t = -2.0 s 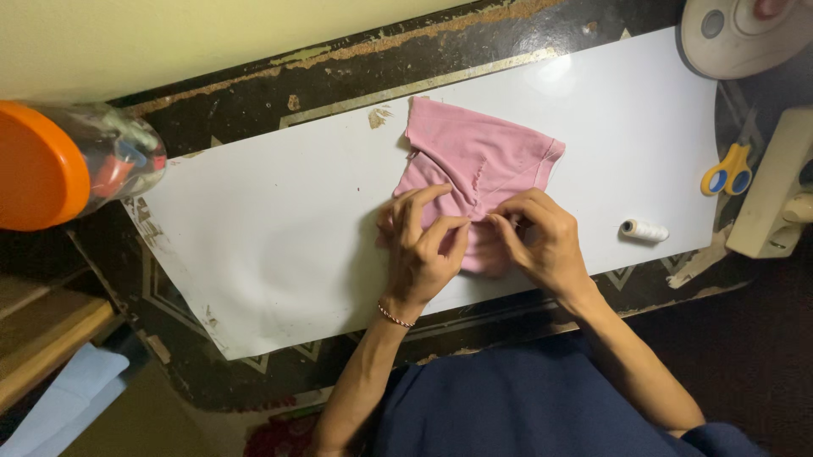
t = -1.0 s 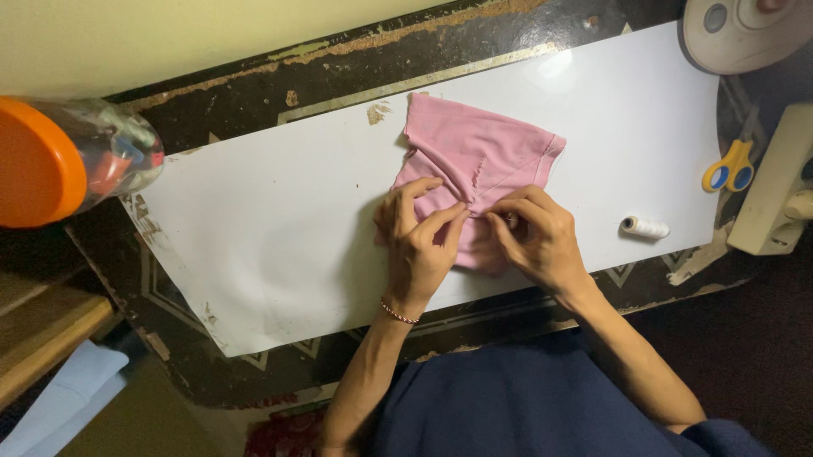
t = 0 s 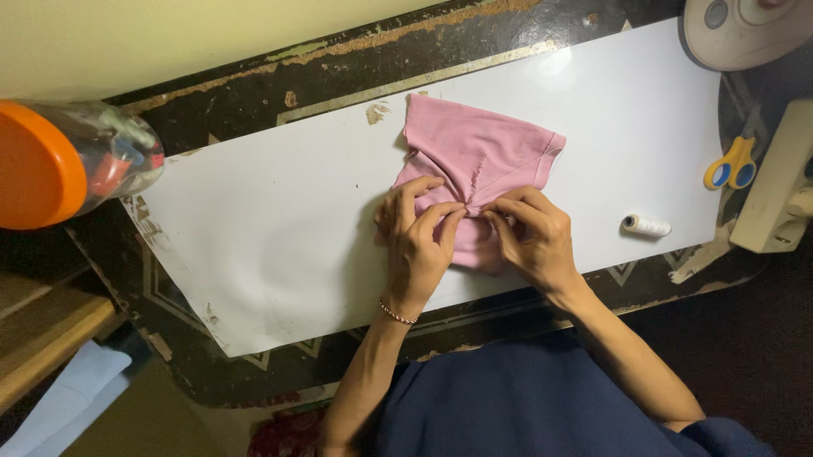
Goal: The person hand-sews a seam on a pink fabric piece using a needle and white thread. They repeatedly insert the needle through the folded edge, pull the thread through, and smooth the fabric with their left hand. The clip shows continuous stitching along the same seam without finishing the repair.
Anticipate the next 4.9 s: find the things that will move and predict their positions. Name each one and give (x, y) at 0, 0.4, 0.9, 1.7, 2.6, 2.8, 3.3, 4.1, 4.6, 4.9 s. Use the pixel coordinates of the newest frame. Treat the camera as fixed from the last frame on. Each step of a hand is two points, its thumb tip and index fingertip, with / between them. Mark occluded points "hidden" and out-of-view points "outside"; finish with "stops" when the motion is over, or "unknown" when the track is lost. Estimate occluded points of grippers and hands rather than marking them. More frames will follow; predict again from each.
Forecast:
sewing needle with white thread: (478, 209) (477, 209) (476, 210) (421, 198) (482, 202) (482, 210) (483, 208) (488, 213) (522, 194) (613, 168)
left hand: (463, 214)/(456, 209) (464, 215)/(457, 210) (472, 216)/(463, 213) (406, 194)/(414, 191) (470, 210)/(473, 196) (471, 210)/(468, 205) (478, 213)/(475, 205) (479, 216)/(478, 210) (481, 220)/(477, 213) (481, 215)/(478, 206)
right hand: (490, 215)/(491, 204) (490, 212)/(490, 205) (485, 212)/(486, 204) (500, 223)/(501, 209) (493, 246)/(488, 235) (503, 225)/(497, 226) (493, 244)/(492, 244) (493, 219)/(494, 208) (545, 189)/(543, 188) (613, 169)/(603, 166)

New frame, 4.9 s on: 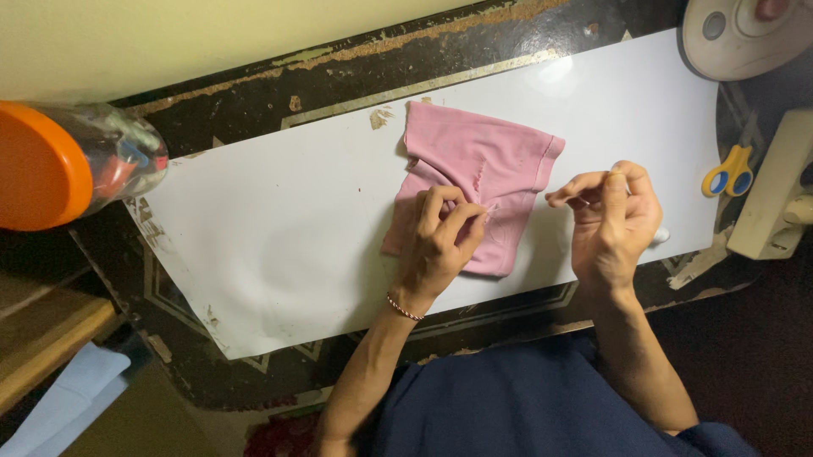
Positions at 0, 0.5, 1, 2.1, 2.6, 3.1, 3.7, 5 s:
pink fabric piece: (474, 184) (473, 184) (472, 183) (479, 191) (488, 211) (490, 218) (478, 179) (475, 161)
sewing needle with white thread: (612, 173) (499, 206) (539, 251) (633, 210) (641, 156) (602, 115) (648, 196) (609, 237)
left hand: (483, 218)/(479, 209) (482, 220)/(479, 210) (481, 217)/(479, 198) (479, 242)/(489, 179) (476, 268)/(495, 199) (476, 277)/(497, 206) (476, 235)/(483, 156) (457, 200)/(449, 191)
right hand: (613, 173)/(603, 170) (515, 219)/(512, 199) (547, 259)/(547, 257) (651, 216)/(644, 221) (657, 144)/(655, 162) (619, 106)/(620, 117) (673, 204)/(657, 212) (617, 236)/(617, 240)

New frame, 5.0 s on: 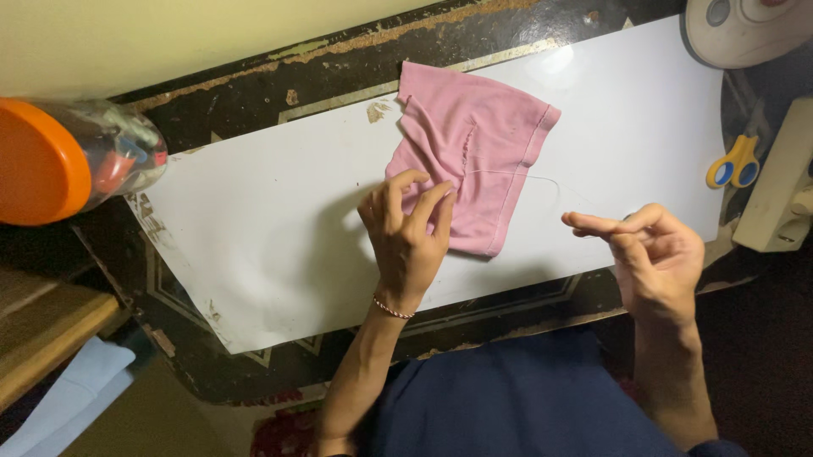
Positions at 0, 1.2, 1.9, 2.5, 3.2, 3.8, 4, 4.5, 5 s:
sewing needle with white thread: (607, 231) (474, 195) (472, 197) (472, 195) (470, 196) (469, 199) (470, 200) (472, 197) (464, 192)
left hand: (453, 195)/(445, 186) (456, 196)/(449, 195) (453, 196)/(444, 198) (452, 197)/(445, 198) (454, 198)/(446, 198) (454, 201)/(448, 200) (455, 200)/(449, 197) (461, 205)/(459, 197) (454, 187)/(449, 184)
right hand: (615, 230)/(615, 234) (493, 193)/(490, 187) (493, 204)/(489, 194) (492, 199)/(490, 193) (488, 206)/(487, 197) (488, 208)/(488, 201) (487, 210)/(487, 202) (489, 206)/(486, 196) (480, 207)/(477, 193)

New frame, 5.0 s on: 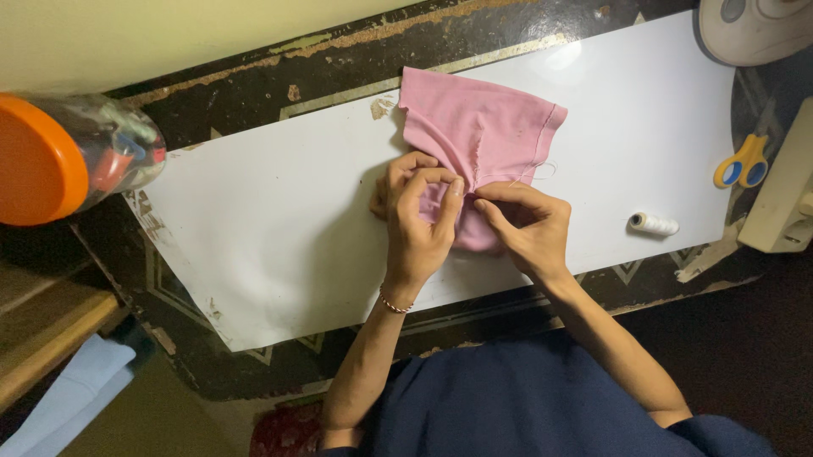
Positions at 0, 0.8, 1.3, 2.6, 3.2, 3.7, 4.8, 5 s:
pink fabric piece: (475, 155) (473, 160) (472, 161) (482, 170) (486, 171) (488, 172) (499, 168) (496, 173)
sewing needle with white thread: (469, 190) (493, 195) (482, 204) (499, 208) (508, 213) (498, 212) (514, 206) (518, 210)
left hand: (459, 186)/(454, 183) (479, 207)/(477, 201) (475, 196)/(478, 187) (486, 213)/(489, 198) (495, 221)/(500, 206) (490, 206)/(494, 202) (501, 207)/(505, 203) (514, 217)/(508, 204)
right hand: (485, 205)/(482, 191) (530, 194)/(538, 189) (506, 240)/(499, 240) (553, 218)/(544, 212) (551, 226)/(533, 214) (535, 258)/(510, 246) (514, 216)/(521, 205) (523, 215)/(530, 208)

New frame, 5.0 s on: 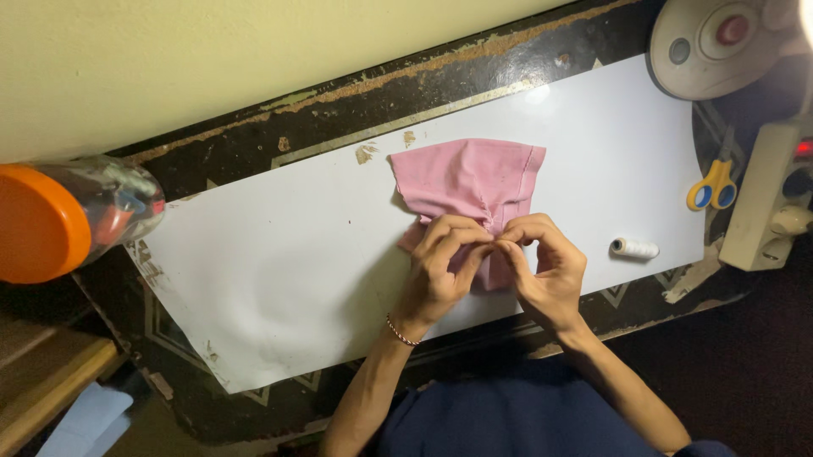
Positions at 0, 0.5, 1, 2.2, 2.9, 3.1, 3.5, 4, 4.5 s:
pink fabric piece: (473, 206) (463, 202) (457, 204) (446, 201) stops
sewing needle with white thread: (495, 239) (614, 210) (605, 218) (468, 254) (533, 228) (504, 227) (451, 237) (470, 213) (469, 219)
left hand: (492, 246)/(485, 234) (489, 239)/(479, 205) (484, 268)/(454, 181) (454, 242)/(447, 187) (456, 242)/(448, 185) (456, 242)/(449, 185) (450, 250)/(451, 183) (455, 265)/(454, 183) (453, 266)/(450, 183)
right hand: (501, 243)/(507, 237) (619, 208)/(613, 204) (630, 194)/(639, 176) (487, 249)/(497, 238) (549, 220)/(535, 201) (521, 226)/(503, 211) (456, 243)/(456, 225) (483, 227)/(469, 212) (482, 225)/(474, 216)

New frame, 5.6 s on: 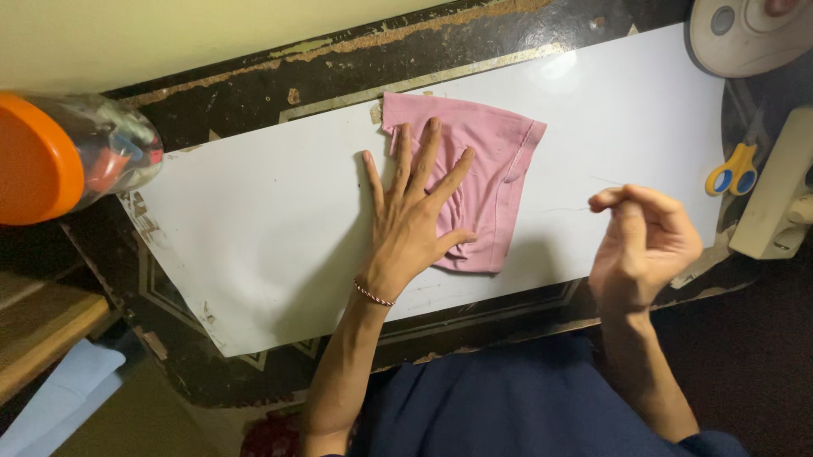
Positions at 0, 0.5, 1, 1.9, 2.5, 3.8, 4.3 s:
sewing needle with white thread: (607, 183) (677, 198) (471, 215) (465, 217) (458, 218) stops
left hand: (473, 243)/(472, 153) (472, 246)/(471, 155) (456, 227)/(441, 210) (457, 226)/(443, 214) (451, 223)/(443, 220) stops
right hand: (627, 202)/(620, 192) (709, 192)/(721, 185) (493, 225)/(486, 215) (483, 225)/(474, 211) (474, 225)/(469, 212) stops

